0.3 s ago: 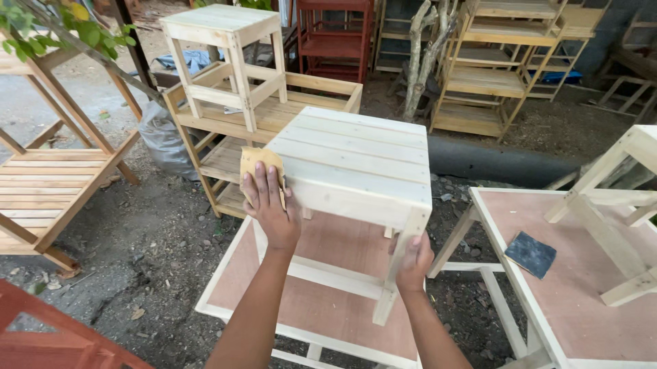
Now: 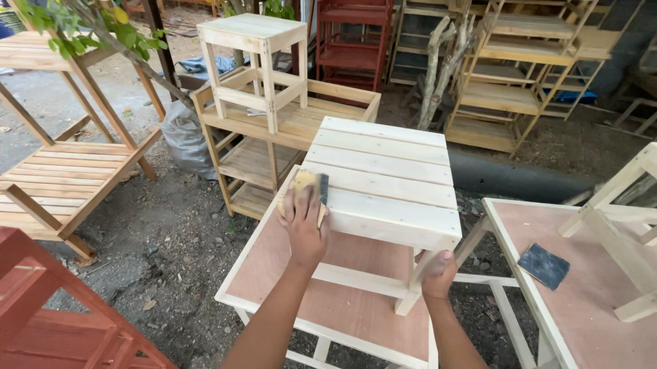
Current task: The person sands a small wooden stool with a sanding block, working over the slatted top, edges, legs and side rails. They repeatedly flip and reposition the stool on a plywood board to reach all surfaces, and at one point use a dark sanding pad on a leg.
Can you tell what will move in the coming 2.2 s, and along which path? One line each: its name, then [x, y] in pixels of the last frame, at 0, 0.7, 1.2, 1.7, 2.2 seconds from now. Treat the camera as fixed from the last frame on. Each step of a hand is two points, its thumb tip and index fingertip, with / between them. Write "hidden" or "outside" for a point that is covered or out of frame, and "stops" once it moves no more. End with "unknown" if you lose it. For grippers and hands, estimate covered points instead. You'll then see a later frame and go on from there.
yellow sanding block: [306, 195] [335, 193] [342, 195] stops
left hand: [327, 215]/[321, 194] [372, 172]/[371, 145] [369, 187]/[363, 160] stops
right hand: [448, 254]/[430, 251] [380, 189]/[400, 153] [383, 197]/[401, 163] stops

